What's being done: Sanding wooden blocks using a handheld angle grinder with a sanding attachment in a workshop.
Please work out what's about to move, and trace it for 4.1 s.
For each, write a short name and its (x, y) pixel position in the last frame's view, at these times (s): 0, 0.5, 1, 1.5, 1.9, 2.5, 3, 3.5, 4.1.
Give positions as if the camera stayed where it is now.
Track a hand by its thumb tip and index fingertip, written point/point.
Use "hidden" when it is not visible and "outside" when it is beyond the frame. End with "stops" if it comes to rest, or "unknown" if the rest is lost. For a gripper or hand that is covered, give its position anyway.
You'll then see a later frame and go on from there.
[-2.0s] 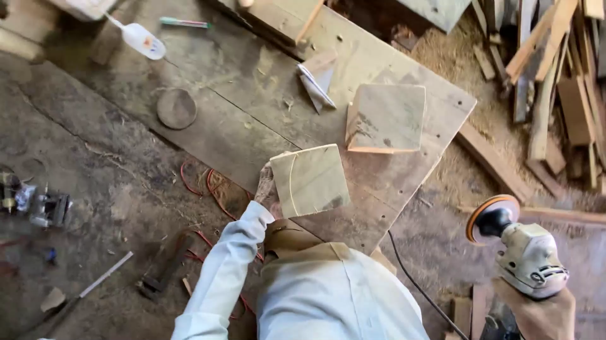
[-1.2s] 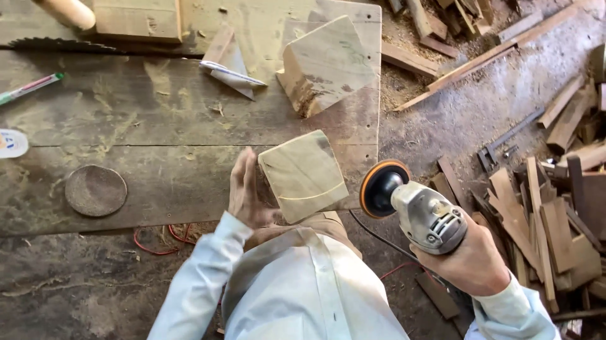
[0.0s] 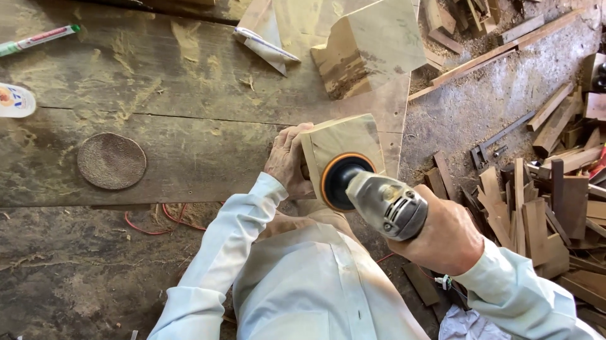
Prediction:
angle grinder with orange sanding pad: (383, 201) (387, 199) (438, 186) (393, 200) (394, 194) (392, 194) (396, 193) (395, 191) (392, 209)
left hand: (320, 185)/(313, 133) (323, 184)/(314, 133) (320, 170)/(313, 132) (322, 172)/(312, 131) (317, 170)/(313, 131) (324, 171)/(315, 130) stops
right hand: (389, 239)/(409, 210) (395, 236)/(409, 207) (424, 230)/(443, 199) (396, 242)/(413, 198) (389, 238)/(409, 193) (390, 237)/(405, 200) (393, 234)/(413, 197) (395, 230)/(416, 201) (394, 247)/(414, 217)

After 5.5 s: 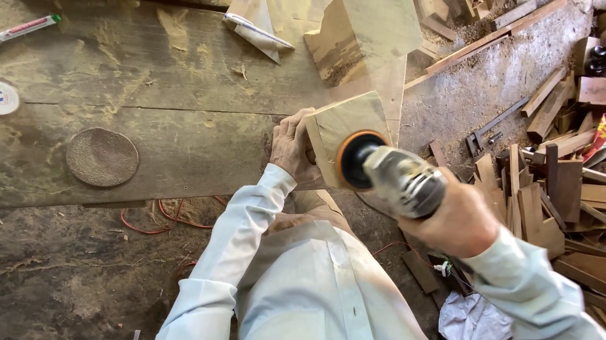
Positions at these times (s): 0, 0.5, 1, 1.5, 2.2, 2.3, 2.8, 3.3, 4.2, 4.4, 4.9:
angle grinder with orange sanding pad: (400, 179) (396, 185) (404, 175) (403, 179) (402, 185) (393, 187) (434, 179) (431, 168) (413, 167) (400, 176) (402, 177)
left hand: (320, 167)/(314, 114) (320, 164)/(315, 114) (324, 163)/(316, 113) (327, 164)/(316, 112) (324, 164)/(317, 112) (324, 164)/(317, 112) (329, 161)/(317, 113) (328, 157)/(317, 113) (327, 161)/(317, 112) stops
right hand: (389, 219)/(419, 185) (392, 225)/(414, 194) (404, 217)/(422, 174) (400, 218)/(422, 183) (404, 224)/(425, 192) (393, 226)/(416, 197) (426, 216)/(442, 189) (423, 206)/(438, 167) (413, 205)/(432, 175) (402, 215)/(423, 186) (406, 213)/(423, 183)

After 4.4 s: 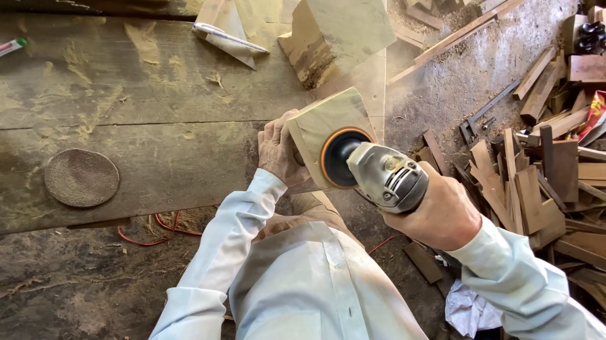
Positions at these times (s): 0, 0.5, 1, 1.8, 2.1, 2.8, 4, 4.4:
angle grinder with orange sanding pad: (383, 176) (385, 176) (388, 172) (383, 172) (383, 177) (382, 168) (439, 177) (405, 186)
carved wooden block with glue seam: (330, 136) (330, 137) (330, 136) (329, 135) (330, 134) (331, 134) (330, 151) (324, 149)
left hand: (311, 163)/(298, 115) (310, 164)/(298, 116) (309, 166)/(298, 115) (309, 168)/(298, 114) (311, 170)/(297, 115) (311, 165)/(296, 113) (318, 200)/(285, 147) (307, 172)/(298, 108)
right hand: (388, 215)/(407, 184) (391, 213)/(407, 182) (386, 210)/(404, 178) (384, 208)/(402, 177) (385, 216)/(404, 184) (376, 210)/(399, 177) (422, 217)/(431, 193) (403, 224)/(415, 197)

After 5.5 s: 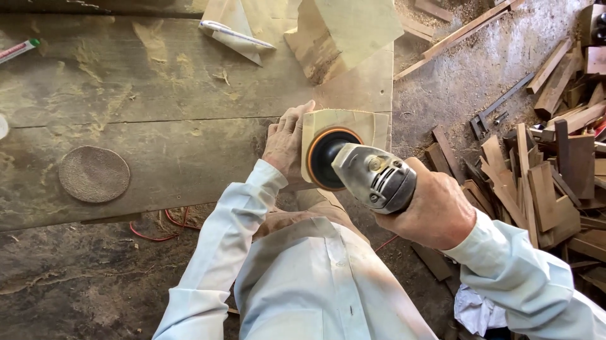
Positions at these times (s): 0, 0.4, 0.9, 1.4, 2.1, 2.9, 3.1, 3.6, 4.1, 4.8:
angle grinder with orange sanding pad: (370, 176) (376, 182) (375, 199) (388, 200) (384, 166) (383, 164) (393, 179) (398, 187) (501, 197) (476, 181)
carved wooden block with glue seam: (337, 144) (347, 149) (346, 149) (346, 149) (343, 149) (346, 150) (351, 149) (348, 146) (368, 148) (407, 134)
left hand: (315, 167)/(312, 104) (317, 169)/(312, 106) (325, 164)/(310, 108) (328, 167)/(312, 109) (320, 174)/(310, 106) (329, 167)/(312, 110) (325, 163)/(309, 111) (327, 164)/(297, 122) (342, 164)/(352, 110) (378, 144)/(406, 93)
right hand: (378, 218)/(399, 185) (380, 222)/(403, 188) (380, 237)/(407, 205) (390, 239)/(413, 201) (390, 205)/(406, 171) (385, 205)/(399, 165) (394, 222)/(406, 183) (395, 227)/(412, 188) (492, 209)/(478, 192) (473, 178)/(458, 176)

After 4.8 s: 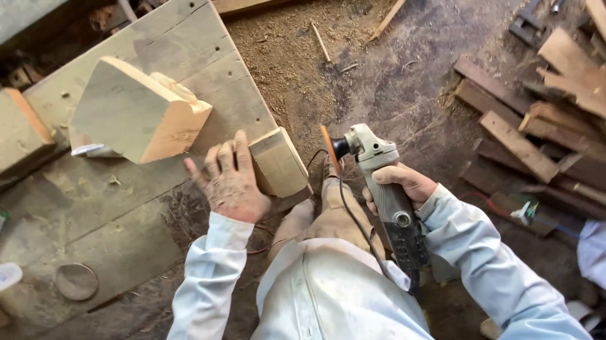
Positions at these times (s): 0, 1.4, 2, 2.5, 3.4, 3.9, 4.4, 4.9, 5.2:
angle grinder with orange sanding pad: (383, 179) (358, 178) (347, 152) (354, 173) (348, 161) (344, 152) (347, 159) (348, 150) (346, 151)
carved wooden block with glue seam: (276, 164) (277, 163) (273, 159) (274, 159) (288, 150) (284, 151) stops
left hand: (253, 186)/(236, 135) (250, 183)/(241, 136) (259, 189)/(239, 131) (255, 184)/(241, 133) (264, 167)/(255, 126) (264, 173)/(252, 129) (269, 174)/(252, 131) (268, 172)/(252, 129) (274, 170)/(252, 129)
right hand: (374, 179)/(364, 178) (347, 178)/(334, 170) (339, 166)/(331, 165) (345, 182)/(342, 185) (339, 167)/(338, 171) (339, 158)/(338, 162) (339, 168)/(327, 151) (339, 159)/(317, 136) (338, 160)/(318, 140)

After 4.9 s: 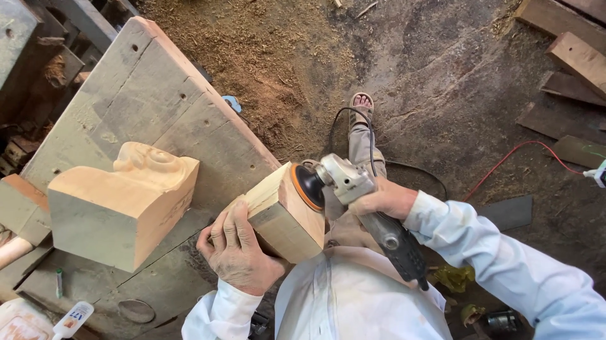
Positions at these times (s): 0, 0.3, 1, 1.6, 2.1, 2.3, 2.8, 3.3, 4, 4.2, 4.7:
angle grinder with orange sanding pad: (362, 196) (360, 196) (378, 236) (371, 233) (364, 224) (358, 216) (361, 226) (370, 231) (419, 195) (452, 208) (427, 211)
carved wooden block with glue seam: (283, 213) (282, 213) (282, 222) (279, 220) (272, 222) (271, 222) (279, 216) (280, 218) (270, 218) (270, 219) (260, 199)
left hand: (270, 239)/(241, 203) (276, 237)/(241, 203) (268, 235)/(241, 204) (263, 237)/(240, 203) (260, 242)/(235, 204) (262, 245)/(236, 203) (260, 236)/(237, 200) (257, 232)/(237, 200) (271, 255)/(238, 185) (270, 250)/(245, 170) (259, 227)/(206, 181)
right hand: (351, 213)/(324, 178) (350, 213)/(326, 180) (367, 256)/(360, 248) (363, 259)/(347, 240) (359, 250)/(342, 231) (355, 242)/(339, 225) (355, 254)/(342, 234) (365, 257)/(345, 228) (396, 218)/(384, 203) (439, 221)/(426, 206) (417, 221)/(410, 219)

